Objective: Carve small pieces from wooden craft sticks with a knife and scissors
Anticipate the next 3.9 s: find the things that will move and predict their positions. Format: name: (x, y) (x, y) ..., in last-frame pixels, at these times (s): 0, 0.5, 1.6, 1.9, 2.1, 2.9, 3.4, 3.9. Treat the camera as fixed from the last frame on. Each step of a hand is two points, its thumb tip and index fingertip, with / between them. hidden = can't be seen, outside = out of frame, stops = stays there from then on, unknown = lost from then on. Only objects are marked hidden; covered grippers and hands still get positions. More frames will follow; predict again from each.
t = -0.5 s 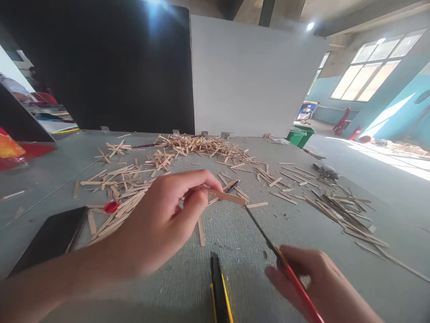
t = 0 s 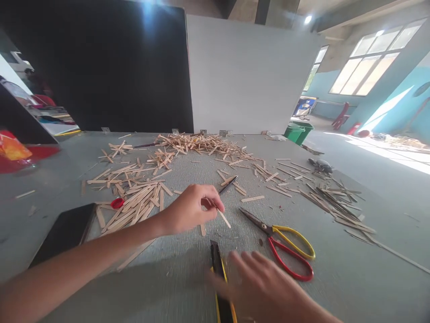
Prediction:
yellow and black utility knife: (222, 287) (242, 247) (244, 226) (260, 221) (247, 231) stops
wooden craft stick: (223, 217) (205, 204) (219, 209) (215, 200) (214, 201) stops
left hand: (222, 212)/(225, 216) (211, 198)/(211, 202) (218, 210)/(221, 215) (219, 209)/(218, 211) (218, 209)/(216, 208) (218, 212)/(216, 210) (219, 214)/(215, 217) (218, 213)/(215, 216)
right hand: (241, 275)/(221, 268) (219, 231)/(216, 232) (227, 215)/(225, 199) (229, 207)/(228, 201) (225, 217)/(224, 211) (222, 217)/(217, 210) (221, 218)/(218, 214) (219, 217)/(217, 215)

